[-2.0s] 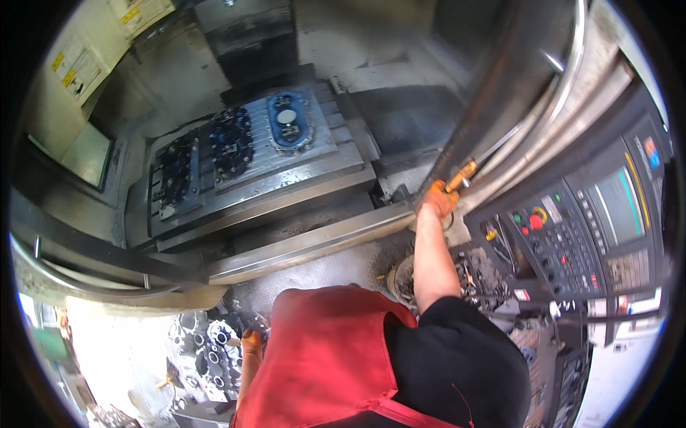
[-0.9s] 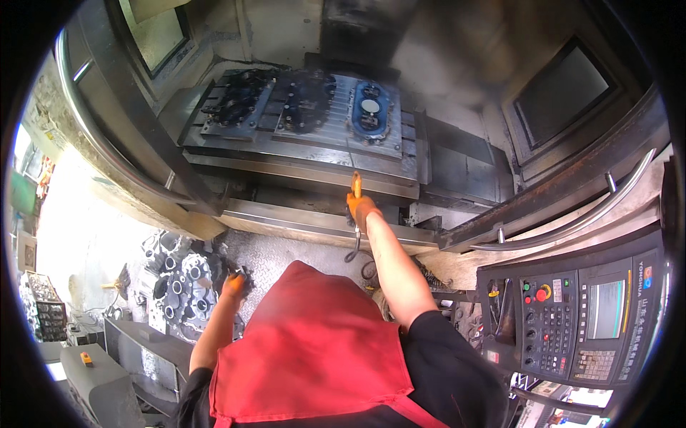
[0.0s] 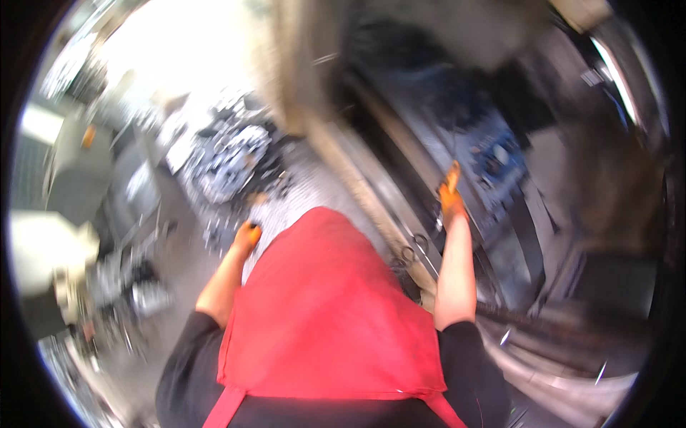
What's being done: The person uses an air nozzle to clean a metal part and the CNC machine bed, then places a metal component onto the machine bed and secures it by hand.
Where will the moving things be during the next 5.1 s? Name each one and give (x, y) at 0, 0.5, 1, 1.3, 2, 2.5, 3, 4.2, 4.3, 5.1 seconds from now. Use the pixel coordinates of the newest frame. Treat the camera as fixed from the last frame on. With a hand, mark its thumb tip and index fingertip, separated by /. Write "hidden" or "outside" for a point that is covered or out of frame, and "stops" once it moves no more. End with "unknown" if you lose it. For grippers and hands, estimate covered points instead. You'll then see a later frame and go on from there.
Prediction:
orange air blow gun with long nozzle: (453, 177) (374, 255) (347, 250) (350, 256) (356, 262) (352, 259) (354, 267) (401, 263) (404, 263) (461, 194)
slotted steel strap clamp: hidden (282, 187) (282, 187) (281, 188) (286, 182) (285, 178) (286, 193) (409, 76) (417, 82) (392, 126)
dark strap clamp with stud: hidden hidden (287, 181) (287, 181) (287, 181) (287, 176) (296, 200) (411, 95) (415, 101) (421, 90)
left hand: (256, 230)/(256, 234) (270, 245)/(263, 241) (284, 198)/(274, 203) (287, 196)/(279, 192) (292, 189)/(283, 187) (292, 183)/(283, 185) (288, 197)/(288, 198) (411, 92)/(404, 84) (415, 91)/(409, 81) (389, 135)/(388, 132)
right hand: (439, 187)/(435, 192) (373, 266)/(374, 267) (347, 257)/(349, 255) (345, 263)/(349, 260) (350, 270)/(356, 267) (347, 266)/(350, 261) (347, 276)/(350, 271) (390, 274)/(396, 270) (395, 268)/(401, 262) (449, 195)/(443, 207)

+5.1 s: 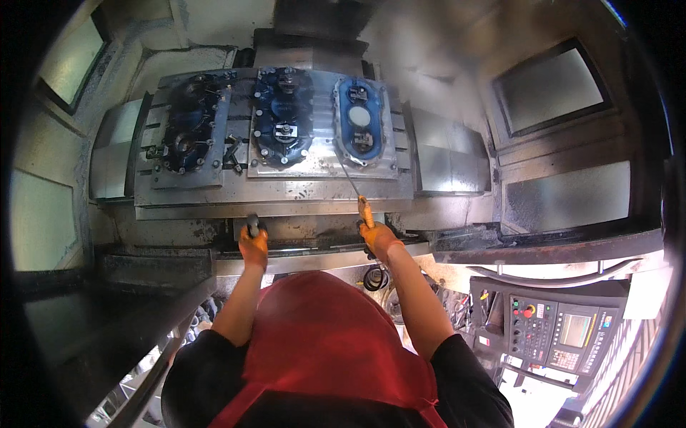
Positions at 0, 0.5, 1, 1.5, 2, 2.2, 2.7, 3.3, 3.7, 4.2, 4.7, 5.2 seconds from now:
orange air blow gun with long nozzle: (366, 211) (358, 196) (360, 194) (398, 325) (402, 338) (388, 340) (373, 328) (366, 320) (353, 207) (352, 184) (348, 186) (347, 188)
slotted steel strap clamp: (253, 226) (245, 288) (259, 328) (253, 290) (263, 273) (248, 264) (235, 258) (236, 249) (244, 281) (239, 304) stops
left hand: (260, 228)/(255, 225) (253, 289)/(247, 286) (259, 325)/(266, 319) (231, 286)/(245, 272) (244, 269)/(258, 258) (233, 263)/(247, 251) (221, 257)/(234, 243) (229, 250)/(239, 236) (244, 281)/(247, 269) (227, 305)/(239, 294) (230, 301)/(241, 293) (232, 301)/(240, 295)
right hand: (358, 227)/(362, 236) (348, 202)/(355, 211) (345, 198)/(349, 202) (402, 325)/(398, 317) (403, 344)/(402, 335) (393, 345)/(394, 335) (379, 342)/(381, 334) (372, 329)/(371, 324) (342, 213)/(351, 220) (349, 203)/(353, 203) (341, 197)/(345, 202) (341, 195)/(347, 203)

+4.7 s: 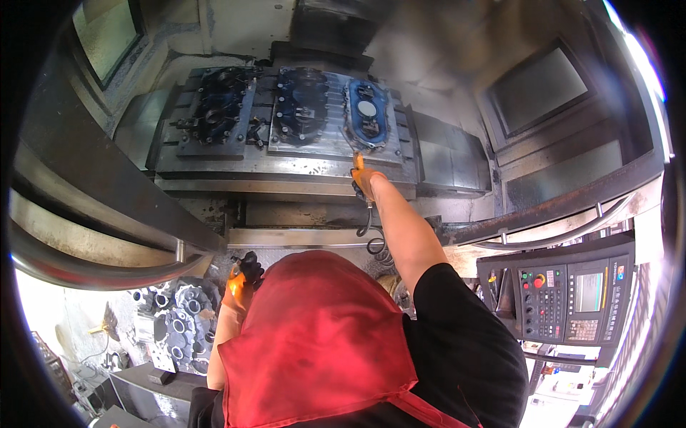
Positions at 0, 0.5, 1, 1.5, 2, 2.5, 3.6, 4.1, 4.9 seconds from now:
orange air blow gun with long nozzle: (358, 163) (357, 161) (365, 169) (488, 248) (504, 233) stops
slotted steel strap clamp: (249, 266) (248, 266) (250, 272) (312, 242) (403, 259) (440, 247) (441, 214) (434, 195) (426, 218)
dark clamp bolt with nut: hidden hidden hidden hidden (409, 274) (446, 255) (450, 233) (445, 212) (441, 236)
left hand: (239, 263)/(251, 257) (241, 264)/(250, 258) (246, 266)/(256, 262) (308, 233)/(321, 231) (390, 256)/(406, 236) (444, 250)/(454, 232) (435, 209)/(439, 201) (423, 185)/(434, 180) (420, 219)/(425, 206)
right hand: (350, 177)/(354, 183) (351, 172)/(356, 182) (354, 179)/(361, 187) (475, 242)/(477, 243) (483, 231)/(484, 235) (441, 251)/(429, 250) (454, 237)/(446, 228) (456, 219)/(442, 212) (452, 241)/(444, 225)

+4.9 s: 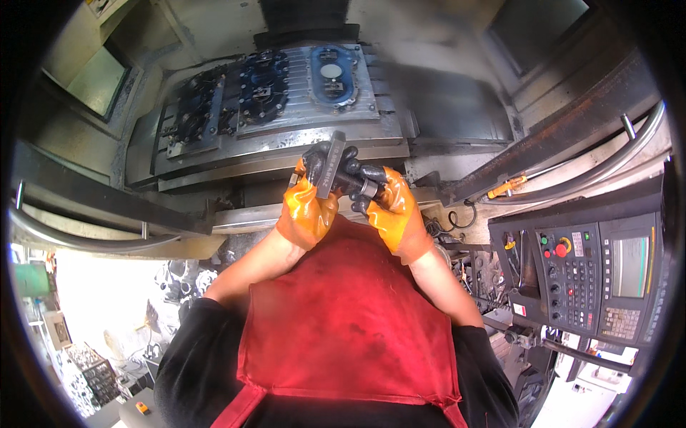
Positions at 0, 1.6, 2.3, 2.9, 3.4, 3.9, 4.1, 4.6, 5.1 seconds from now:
slotted steel strap clamp: (331, 166) (338, 165) (334, 169) (342, 172) (349, 177) (354, 193) (345, 188) (331, 145) (307, 139)
dark clamp bolt with nut: (361, 186) (365, 189) (364, 194) (363, 189) (366, 196) (368, 207) (358, 201) (349, 161) (326, 153)
left hand: (325, 168)/(335, 152) (339, 184)/(343, 156) (329, 173)/(339, 151) (331, 175)/(336, 154) (339, 174)/(349, 148) (341, 192)/(347, 173) (328, 177)/(341, 168) (307, 134)/(326, 127) (282, 132)/(300, 125)
right hand: (373, 190)/(364, 172) (366, 209)/(358, 184) (374, 193)/(362, 183) (370, 199)/(369, 178) (371, 205)/(359, 197) (369, 201)/(359, 203) (363, 190)/(350, 189) (338, 170)/(332, 159) (317, 155)/(317, 153)

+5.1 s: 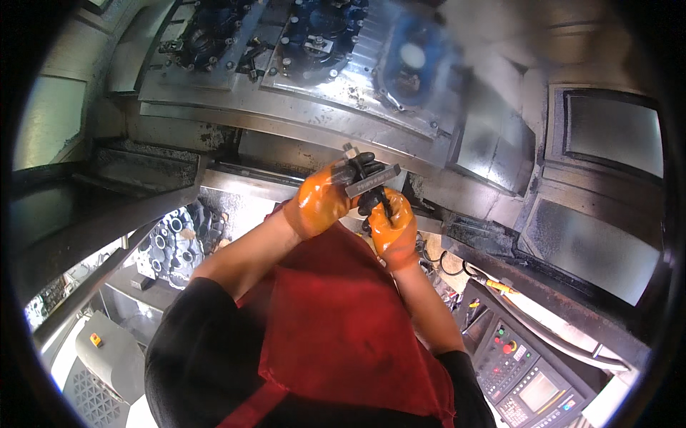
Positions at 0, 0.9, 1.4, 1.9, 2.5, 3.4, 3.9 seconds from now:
slotted steel strap clamp: (371, 180) (384, 109) (369, 92) (365, 76) (371, 72) stops
dark clamp bolt with nut: (384, 203) (416, 147) (389, 99) (436, 75) (413, 69) (427, 97) (386, 67)
left hand: (347, 162)/(372, 157) (366, 115)/(373, 95) (361, 112)/(368, 92) (353, 70)/(357, 63) (359, 71)/(364, 73) (345, 80)/(359, 62) (349, 82)/(357, 66)
right hand: (373, 203)/(373, 194) (408, 148)/(425, 130) (381, 104)/(390, 94) (427, 78)/(435, 69) (407, 71)/(415, 68) (424, 97)/(433, 92) (382, 73)/(386, 64)

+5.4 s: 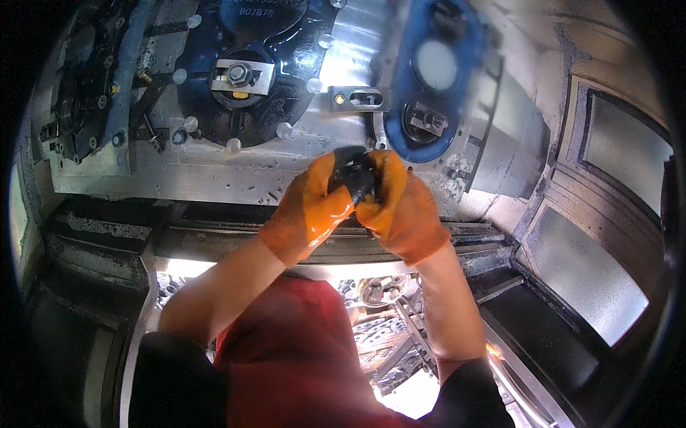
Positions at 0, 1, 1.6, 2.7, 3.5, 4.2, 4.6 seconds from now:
slotted steel strap clamp: (359, 100) (366, 123) (363, 106) (357, 143) (391, 265) outside outside
dark clamp bolt with nut: (359, 174) (366, 151) (351, 125) (373, 148) (376, 225) outside outside
left hand: (360, 185)/(370, 164) (321, 149)/(338, 106) (331, 122)/(351, 98) (323, 172)/(324, 133) (400, 286)/(405, 203) outside outside
right hand: (358, 192)/(372, 161) (390, 134)/(379, 125) (369, 108)/(346, 94) (367, 152)/(381, 140) (399, 264)/(374, 224) outside outside

